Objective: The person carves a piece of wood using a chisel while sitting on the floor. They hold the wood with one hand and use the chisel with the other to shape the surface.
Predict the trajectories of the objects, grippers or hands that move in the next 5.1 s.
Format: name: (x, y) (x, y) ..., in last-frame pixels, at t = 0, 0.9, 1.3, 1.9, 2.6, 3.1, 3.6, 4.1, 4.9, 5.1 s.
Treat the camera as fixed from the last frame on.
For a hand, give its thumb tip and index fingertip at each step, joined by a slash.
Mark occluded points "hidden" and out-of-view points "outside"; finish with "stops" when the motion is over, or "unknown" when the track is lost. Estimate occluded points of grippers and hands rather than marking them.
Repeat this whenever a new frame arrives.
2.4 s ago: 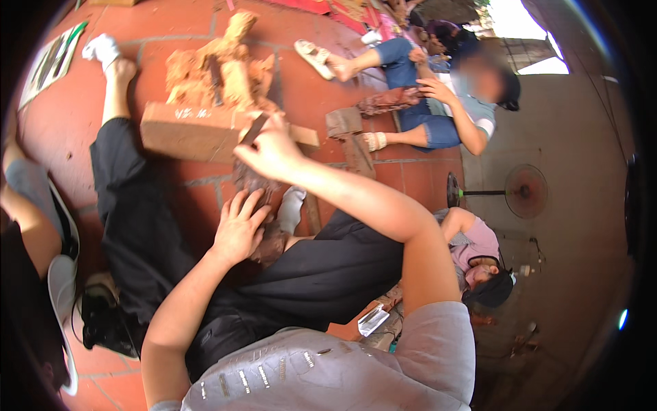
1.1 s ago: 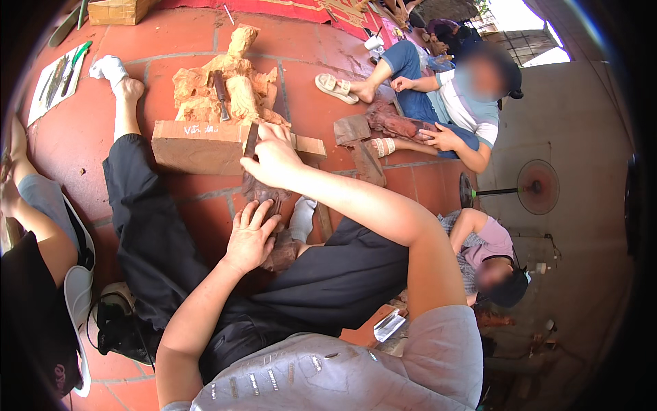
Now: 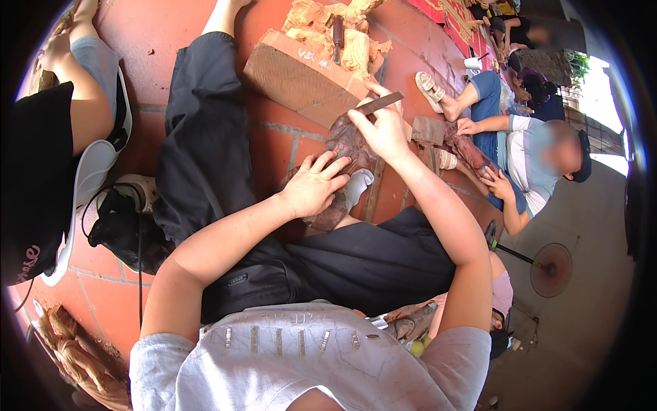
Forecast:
flat metal chisel: (376, 105) (371, 111) (372, 111) (378, 103) (348, 103) (363, 91) (369, 108) (383, 94) (366, 92) (369, 88)
right hand: (353, 113)/(361, 110) (350, 119)/(357, 113) (353, 116)/(361, 112) (353, 115)/(358, 112) (340, 115)/(347, 116) (346, 106)/(354, 110) (349, 118)/(358, 114) (354, 110)/(361, 108) (346, 109)/(357, 109) (350, 102)/(362, 100)

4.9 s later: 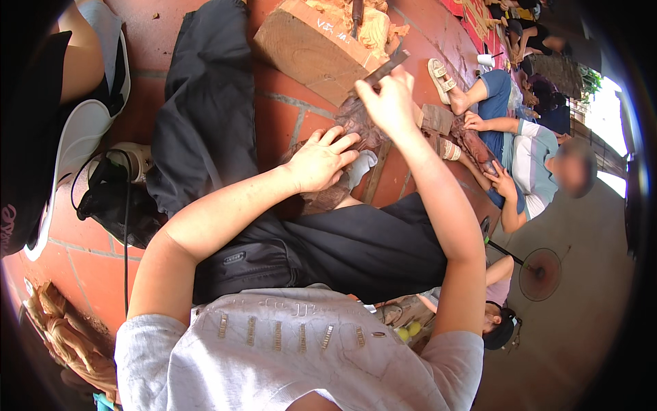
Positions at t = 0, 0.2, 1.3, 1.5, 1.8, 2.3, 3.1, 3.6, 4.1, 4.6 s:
flat metal chisel: (382, 72) (384, 68) (394, 63) (372, 70) (369, 73) (406, 63) (424, 128) (444, 114) (412, 116) (438, 113)
right hand: (360, 86)/(370, 88) (364, 79)/(375, 80) (366, 80)/(375, 78) (357, 86)/(368, 85) (357, 89)/(367, 89) (382, 74)/(392, 76) (397, 135)/(401, 129) (417, 120)/(422, 114) (398, 129)/(404, 130) (410, 121)/(412, 126)

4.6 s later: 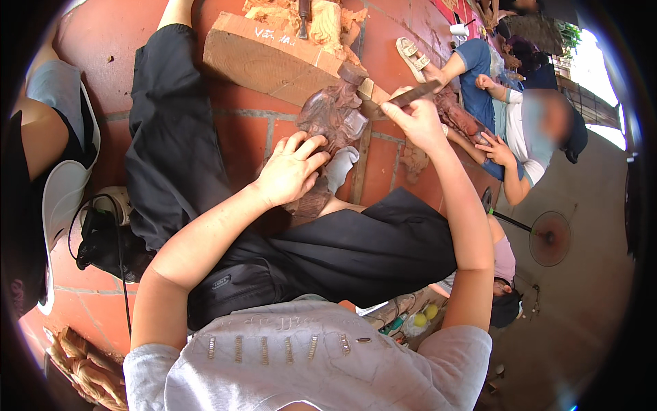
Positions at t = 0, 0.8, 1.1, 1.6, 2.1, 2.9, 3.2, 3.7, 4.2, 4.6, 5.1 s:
flat metal chisel: (410, 97) (393, 114) (392, 114) (427, 95) (386, 106) (413, 97) (413, 97) (414, 97) (387, 99) (386, 99) (391, 90)
right hand: (380, 111)/(384, 116) (370, 129)/(374, 130) (372, 124)/(373, 122) (388, 108)/(393, 107) (371, 117)/(375, 119) (378, 109)/(381, 111) (381, 110)/(385, 111) (388, 101)/(388, 99) (360, 114)/(369, 117) (362, 112)/(371, 115) (367, 108)/(373, 112)

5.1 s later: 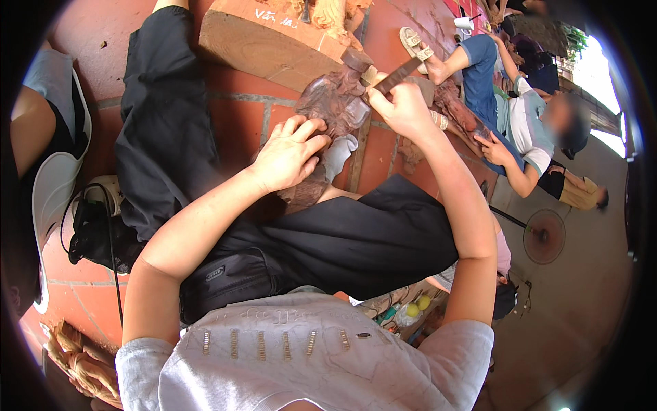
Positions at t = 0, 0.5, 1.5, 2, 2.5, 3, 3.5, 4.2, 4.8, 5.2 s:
flat metal chisel: (394, 79) (387, 91) (386, 83) (392, 84) (388, 77) (386, 85) (389, 75) (411, 85) (413, 101) (398, 108)
right hand: (369, 96)/(375, 100) (368, 99)/(373, 100) (365, 99)/(368, 94) (364, 98)/(368, 95) (364, 96)/(367, 91) (365, 98)/(368, 90) (368, 95)/(370, 89) (378, 106)/(377, 101) (383, 114)/(385, 112) (374, 121)/(375, 117)

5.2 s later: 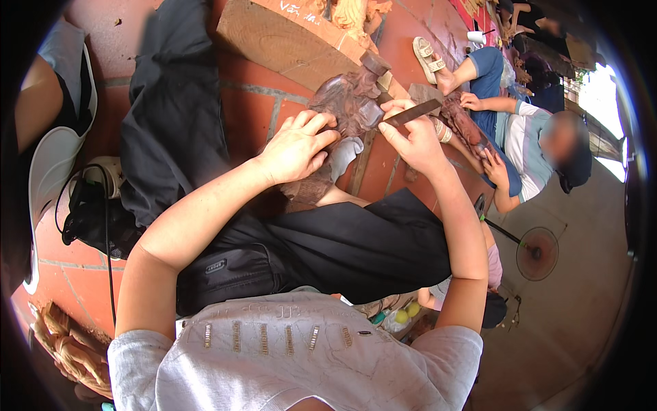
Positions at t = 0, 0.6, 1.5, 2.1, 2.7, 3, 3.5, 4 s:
flat metal chisel: (410, 115) (421, 106) (431, 105) (429, 97) (398, 125) (380, 118) (362, 131) (359, 125)
left hand: (321, 156)/(338, 137) (320, 156)/(337, 136) (321, 155)/(337, 136) (320, 154)/(335, 135) (319, 192)/(326, 177) stops
right hand: (385, 126)/(386, 121) (391, 119)/(388, 113) (397, 116)/(393, 112) (397, 109)/(395, 108) (365, 121)/(367, 117) (351, 121)/(358, 115) (340, 138)/(347, 136) (341, 127)/(347, 130)

